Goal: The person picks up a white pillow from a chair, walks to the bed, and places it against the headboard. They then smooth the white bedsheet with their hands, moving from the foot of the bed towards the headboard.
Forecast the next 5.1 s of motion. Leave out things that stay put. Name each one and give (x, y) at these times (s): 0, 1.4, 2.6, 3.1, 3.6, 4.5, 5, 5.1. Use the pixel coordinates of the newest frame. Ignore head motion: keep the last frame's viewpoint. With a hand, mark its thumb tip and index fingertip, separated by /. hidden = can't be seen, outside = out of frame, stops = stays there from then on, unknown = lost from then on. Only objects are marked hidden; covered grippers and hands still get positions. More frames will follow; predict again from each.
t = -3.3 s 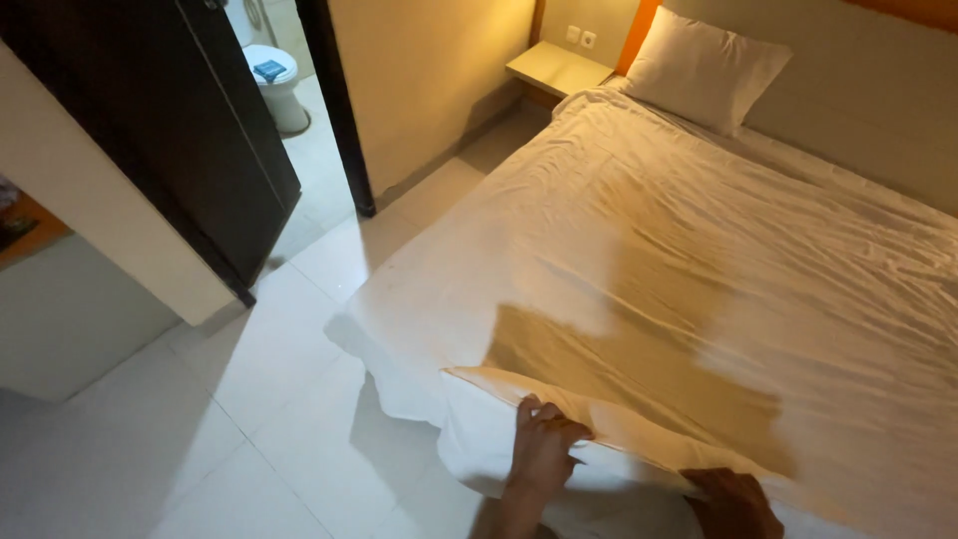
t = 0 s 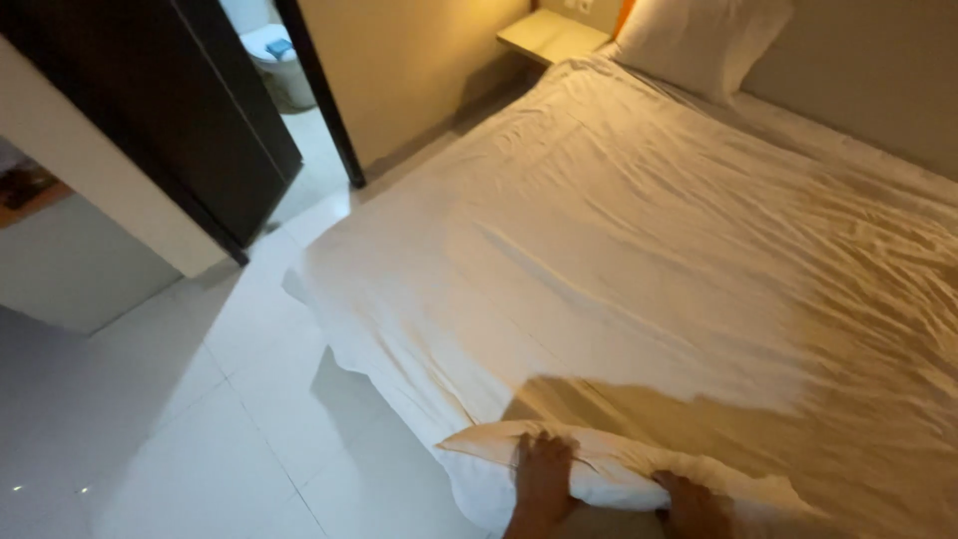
white pillow: (617, 476) outside outside outside outside outside outside outside
left hand: (577, 500)/(568, 446) outside outside outside outside outside outside outside

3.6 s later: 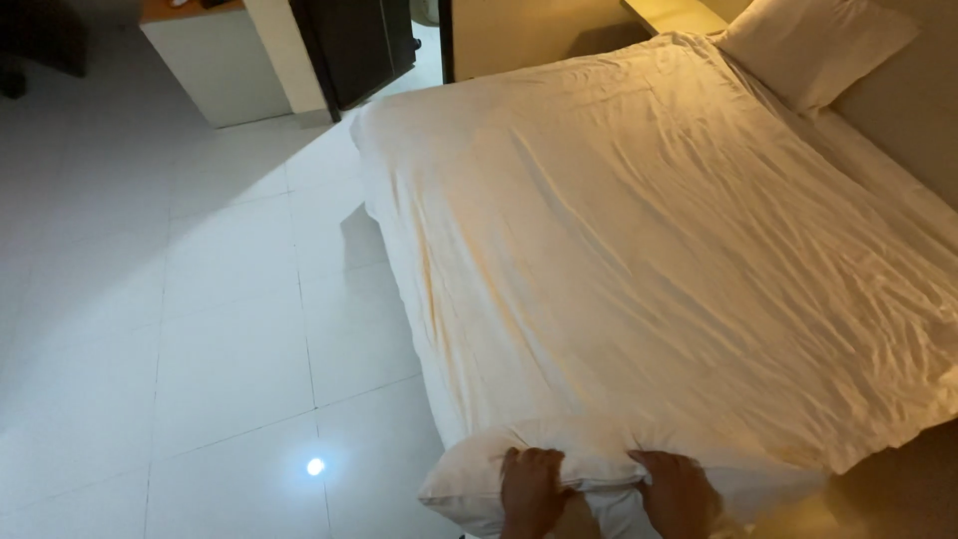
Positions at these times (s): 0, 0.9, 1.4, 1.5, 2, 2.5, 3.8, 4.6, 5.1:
white pillow: (606, 469) (694, 497) (706, 498) (708, 497) (730, 455) (772, 449) (823, 418) (861, 390) (855, 385)
left hand: (576, 496)/(562, 458) (689, 527)/(648, 488) (704, 532)/(660, 486) (703, 529)/(659, 486) (710, 485)/(686, 458) (766, 472)/(732, 446) (824, 446)/(794, 426) (873, 424)/(834, 389) (860, 421)/(830, 394)
right hand: (638, 489)/(634, 452) (727, 485)/(708, 450) (746, 501)/(723, 464) (743, 496)/(717, 458) (769, 454)/(748, 425) (805, 444)/(780, 415) (848, 414)/(824, 389) (883, 404)/(857, 366) (883, 392)/(857, 369)

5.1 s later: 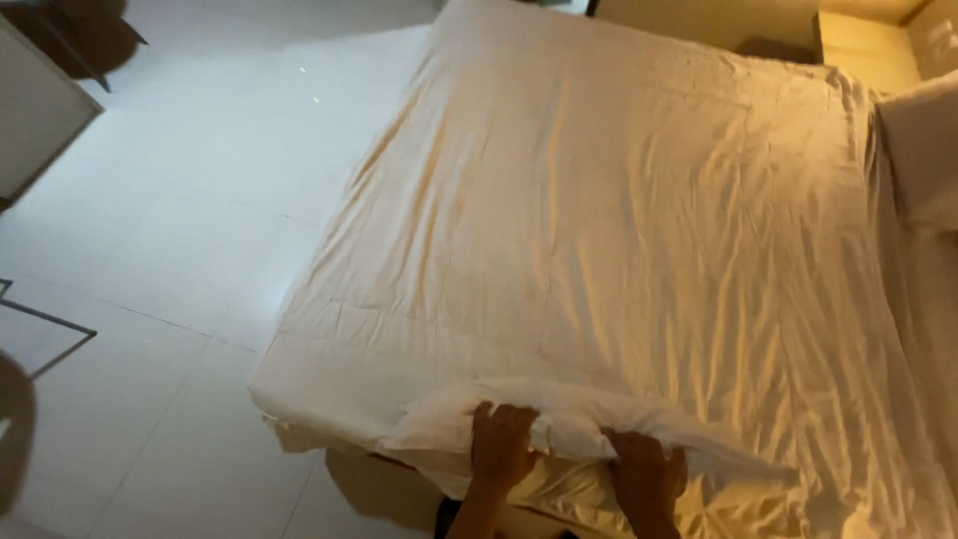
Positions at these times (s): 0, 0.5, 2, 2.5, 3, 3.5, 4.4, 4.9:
white pillow: (578, 428) (672, 440) (721, 464) (813, 485) (821, 500) (851, 493) (914, 491) (898, 483)
left hand: (540, 450)/(534, 407) (638, 462)/(632, 431) (686, 494)/(676, 457) (794, 522)/(771, 477) outside/(774, 468) (810, 525)/(813, 485) (874, 513)/(863, 453) (846, 511)/(847, 456)
right hand: (609, 462)/(609, 427) (716, 469)/(709, 435) (763, 495)/(753, 463) (855, 517)/(844, 477) (863, 533)/(842, 478) (906, 525)/(889, 485) (952, 536)/(952, 473) (943, 526)/(942, 479)

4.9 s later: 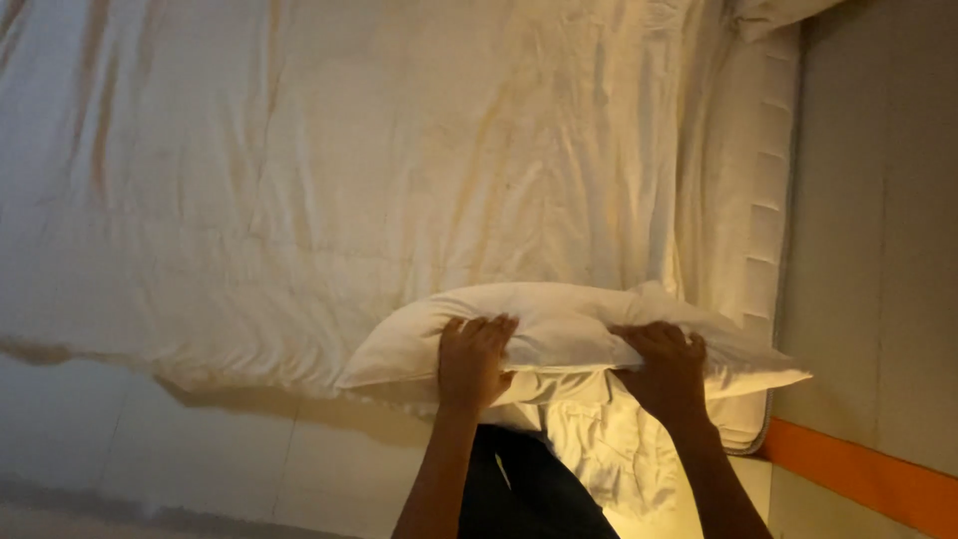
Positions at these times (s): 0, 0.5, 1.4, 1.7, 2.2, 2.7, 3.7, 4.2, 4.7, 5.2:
white pillow: (569, 338) (606, 334) (649, 331) (651, 322) (655, 318) (651, 315) (735, 338) (775, 341) (766, 335) (761, 334)
left hand: (513, 375)/(514, 318) (540, 357)/(554, 311) (599, 356)/(598, 286) (600, 351)/(603, 282) (599, 329)/(606, 286) (599, 323)/(603, 274) (679, 303)/(710, 277) (708, 305)/(754, 267) (714, 307)/(761, 260) (707, 306)/(756, 263)
right hand: (611, 374)/(616, 326) (656, 369)/(660, 327) (669, 376)/(693, 316) (673, 366)/(700, 316) (676, 360)/(698, 318) (670, 353)/(693, 306) (758, 385)/(792, 360) (766, 399)/(834, 374) (760, 409)/(813, 365) (759, 406)/(810, 364)

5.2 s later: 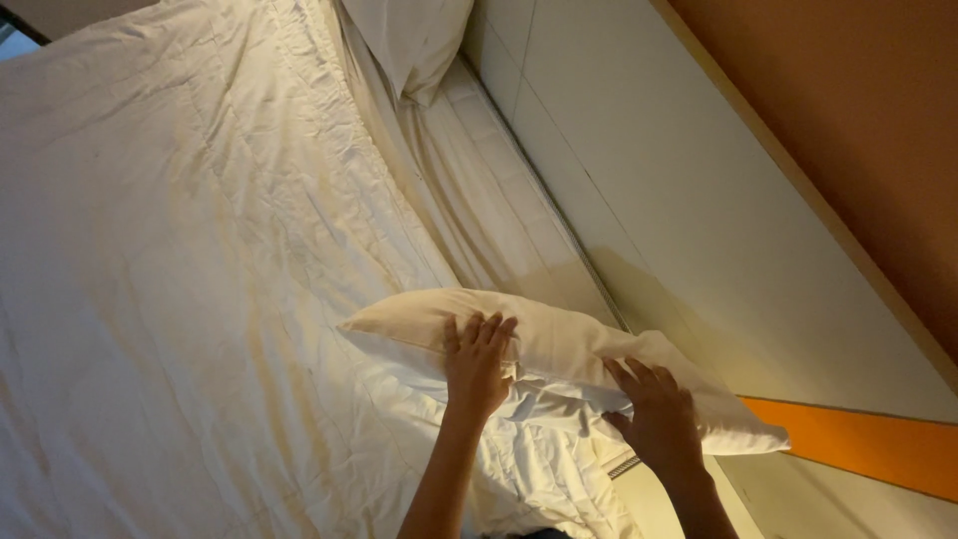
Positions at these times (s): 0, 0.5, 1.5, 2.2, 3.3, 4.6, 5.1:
white pillow: (560, 364) (553, 359) (548, 305) (545, 297) (571, 250) (586, 240) (586, 240)
left hand: (510, 373)/(511, 319) (500, 361)/(507, 327) (519, 245)/(538, 224) (523, 239)/(543, 215) (576, 194)/(597, 168) (514, 334)/(499, 284) (451, 457)/(423, 408)
right hand: (604, 418)/(609, 356) (611, 405)/(606, 357) (573, 339)/(598, 301) (571, 339)/(598, 293) (621, 266)/(640, 242) (565, 356)/(592, 307) (500, 486)/(520, 436)

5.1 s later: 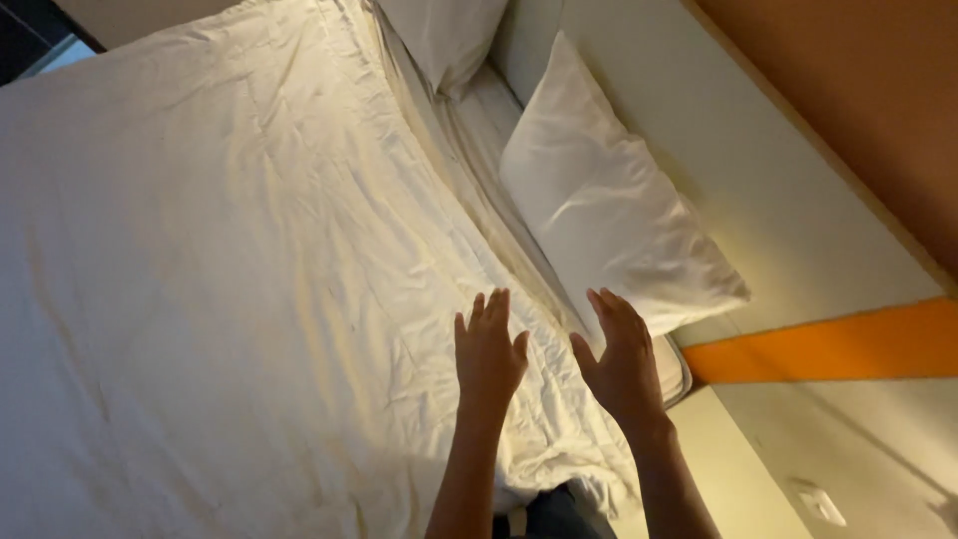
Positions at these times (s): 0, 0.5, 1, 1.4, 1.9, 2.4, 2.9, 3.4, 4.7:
left hand: (525, 334)/(503, 290) (525, 410)/(502, 362) (540, 496)/(516, 444) outside/(456, 484) outside outside outside outside outside
right hand: (576, 337)/(594, 291) (593, 425)/(613, 376) (606, 503)/(617, 452) outside/(548, 512) outside outside outside outside outside

